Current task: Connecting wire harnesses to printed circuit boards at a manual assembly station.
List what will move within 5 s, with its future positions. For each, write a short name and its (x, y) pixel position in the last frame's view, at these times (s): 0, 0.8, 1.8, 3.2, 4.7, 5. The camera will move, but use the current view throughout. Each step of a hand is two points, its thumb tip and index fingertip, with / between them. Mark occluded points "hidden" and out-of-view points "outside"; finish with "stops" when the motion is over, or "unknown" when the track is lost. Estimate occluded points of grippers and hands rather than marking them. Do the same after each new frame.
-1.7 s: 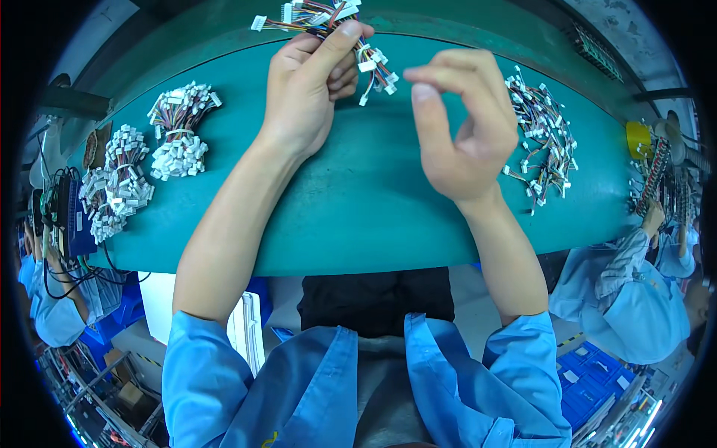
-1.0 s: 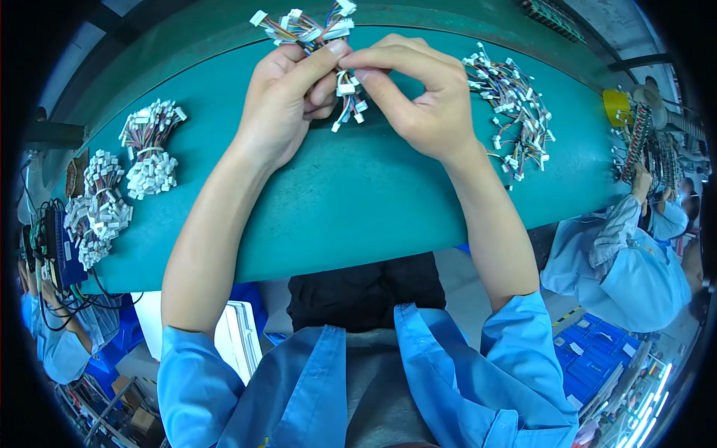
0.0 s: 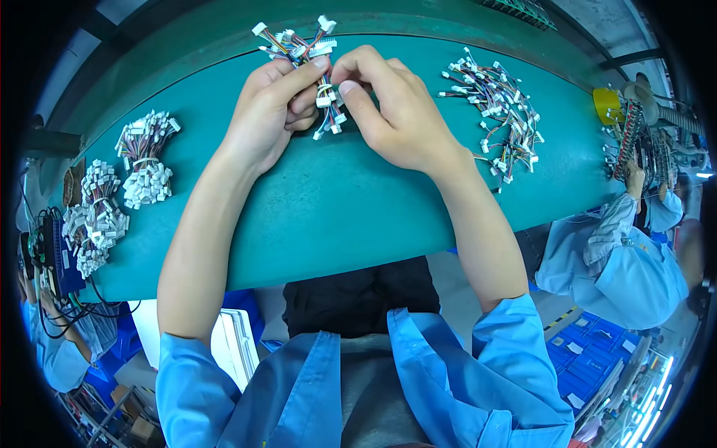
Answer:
small bunch of wire harnesses: (311, 67) (104, 139) (115, 174) stops
green circuit board panel: (519, 11) (519, 11) outside (319, 46) (348, 145) (335, 129)
wire harness with white connectors: hidden hidden (252, 46) (150, 71) (227, 133) (286, 198)
wire harness with white connectors: hidden hidden (271, 42) (170, 54) (251, 128) (315, 187)
left hand: (318, 61)/(309, 85) (119, 141)/(107, 162) (272, 51)/(290, 68) (174, 54)/(192, 46) (243, 154)/(262, 179) (301, 203)/(323, 231)
right hand: (349, 90)/(339, 84) (332, 98)/(324, 85) outside (367, 54)/(356, 49) (412, 143)/(410, 131) (383, 79)/(366, 74)

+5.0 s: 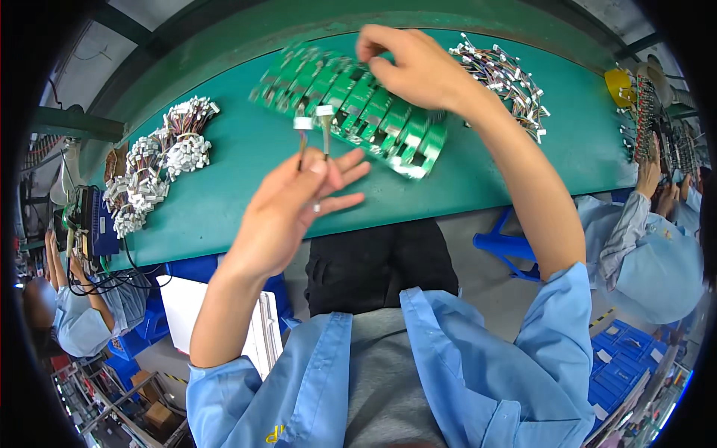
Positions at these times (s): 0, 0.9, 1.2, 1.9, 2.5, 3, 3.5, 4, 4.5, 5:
green circuit board panel: (350, 106) (336, 129) stops
wire harness with white connectors: (303, 148) (253, 170) (194, 195) (187, 204) (203, 169) (219, 151) (234, 144) (241, 141) stops
wire harness with white connectors: (326, 140) (324, 137) (371, 113) (336, 85) (303, 91) (262, 124) (265, 139) (268, 141) (263, 133) (264, 134)
left hand: (315, 152)/(334, 178) (274, 148)/(316, 137) (201, 176)/(234, 160) (203, 183)/(222, 172) (222, 172)/(235, 161) (239, 164)/(242, 154) (251, 162)/(251, 157) (251, 160)/(245, 159) (247, 159)/(243, 164) (252, 163)/(250, 161)
right hand: (386, 63)/(373, 61) (328, 194)/(323, 176) (340, 151)/(336, 140) (315, 115)/(304, 110) (285, 121)/(277, 125) (272, 142)/(281, 137) (268, 144)/(280, 138) (267, 148)/(278, 144) (272, 146)/(281, 146) (275, 146)/(284, 146)

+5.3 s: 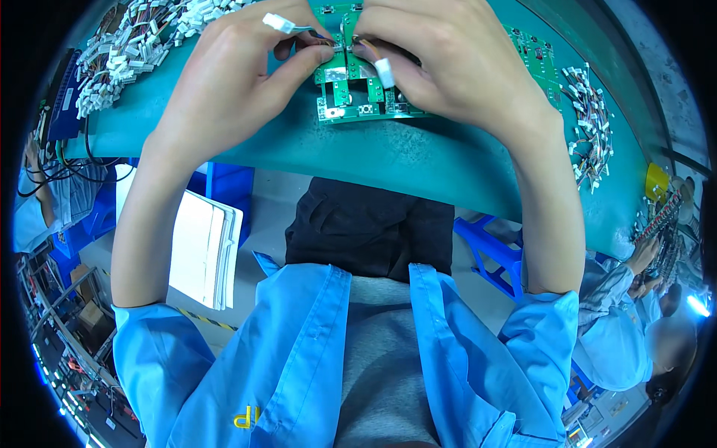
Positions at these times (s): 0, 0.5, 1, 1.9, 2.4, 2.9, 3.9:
wire harness with white connectors: (305, 30) (320, 36) hidden hidden (328, 40) (334, 27) hidden
wire harness with white connectors: (370, 50) (374, 36) (405, 56) (386, 40) (372, 30) hidden hidden
left hand: (308, 61)/(307, 53) (316, 60)/(316, 58) (302, 49)/(304, 49) (303, 50)/(302, 45) (319, 52)/(316, 41) (323, 42)/(315, 16) (336, 28)/(320, 1)
right hand: (369, 49)/(379, 49) (373, 51)/(384, 53) (429, 53)/(435, 59) (384, 62)/(388, 65) (380, 52)/(383, 61) (363, 45)/(373, 40) (361, 32)/outside

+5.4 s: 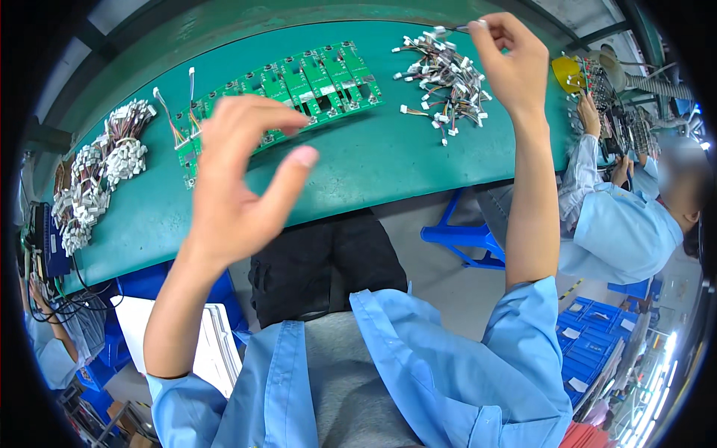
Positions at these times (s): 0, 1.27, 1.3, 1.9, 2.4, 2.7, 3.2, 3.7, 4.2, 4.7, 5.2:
wire harness with white connectors: (462, 29) (230, 140) (230, 139) (260, 131) (259, 136) (247, 142) (178, 119) (226, 110) (226, 108) (215, 111) (216, 114)
wire harness with white connectors: hidden (477, 46) (475, 46) (354, 109) (267, 145) (260, 199) (298, 71) (276, 83) (259, 94) (245, 103) (239, 95)
left hand: (302, 155)/(301, 125) (251, 153)/(261, 138) (253, 153)/(262, 138) (303, 157)/(308, 144) (300, 167)/(305, 161) (282, 164)/(294, 162) (215, 120)/(217, 116) (220, 112)/(220, 116) (215, 117)/(212, 118) (223, 120)/(219, 120) (233, 116)/(230, 115)
right hand: (469, 32)/(468, 30) (475, 64)/(473, 58) (475, 59)/(473, 54) (388, 113)/(379, 100) (321, 175)/(311, 162) (303, 176)/(294, 169) (306, 75)/(301, 73) (309, 70)/(307, 68) (280, 93)/(280, 91) (279, 107)/(280, 106) (256, 110)/(257, 106)

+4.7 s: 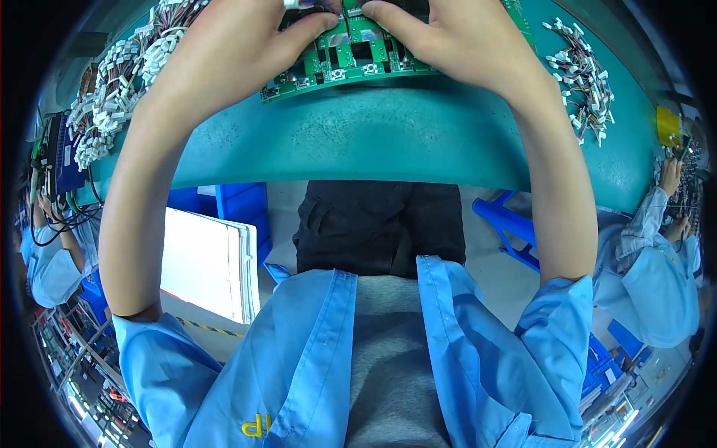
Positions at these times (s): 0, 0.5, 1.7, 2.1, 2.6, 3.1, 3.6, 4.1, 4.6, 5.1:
wire harness with white connectors: (314, 6) (315, 8) (338, 5) (333, 6) (335, 8) hidden hidden hidden outside hidden
wire harness with white connectors: (354, 8) outside (362, 5) (363, 5) (369, 6) hidden hidden hidden outside hidden
wire harness with white connectors: hidden hidden hidden hidden hidden hidden hidden (590, 28) (558, 6) outside
wire harness with white connectors: hidden hidden hidden hidden hidden hidden hidden hidden outside (501, 94)
left hand: (321, 19)/(316, 18) (340, 16)/(336, 15) (335, 24)/(327, 20) (343, 21)/(337, 17) (351, 21)/(342, 21) (351, 16)/outside outside outside (534, 37)/(532, 19) outside
right hand: (399, 25)/(400, 25) (374, 19)/(378, 15) (378, 27)/(386, 20) (392, 33)/(399, 29) (411, 18)/(417, 24) (441, 3)/(438, 5) (571, 62)/(564, 50) (589, 42)/(588, 31) (577, 4)/outside (502, 107)/(503, 99)

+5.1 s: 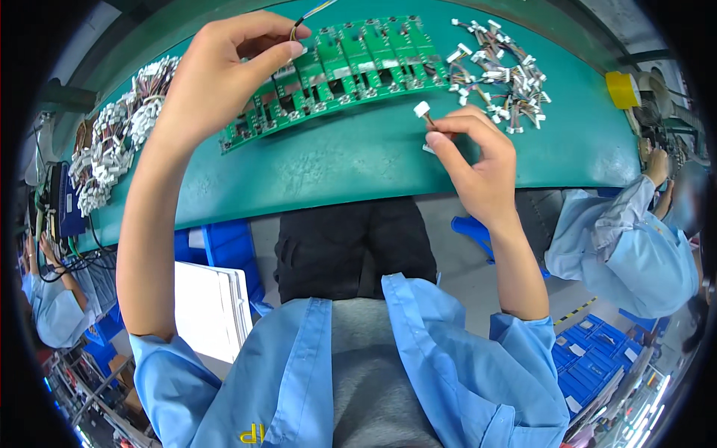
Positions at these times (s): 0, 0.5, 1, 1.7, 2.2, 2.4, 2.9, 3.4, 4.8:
wire harness with white connectors: (301, 20) (300, 47) (302, 52) (311, 62) (315, 65) (317, 66) (314, 65) (317, 63) hidden
wire harness with white connectors: (431, 127) (452, 117) (332, 48) hidden hidden hidden hidden hidden (329, 54)
left hand: (298, 49)/(304, 39) (303, 61)/(303, 62) (301, 61)/(303, 56) (289, 69)/(290, 63) (292, 70)/(292, 67) (293, 72)/(292, 68) (292, 76)/(292, 70) (292, 69)/(292, 63) (299, 81)/(293, 81)
right hand: (434, 138)/(434, 131) (432, 137)/(435, 134) (359, 47)/(362, 53) (362, 49)/(369, 54) (361, 55)/(370, 59) (362, 61)/(373, 66) (356, 66)/(366, 72) (347, 66)/(358, 70) (338, 76)/(344, 75)

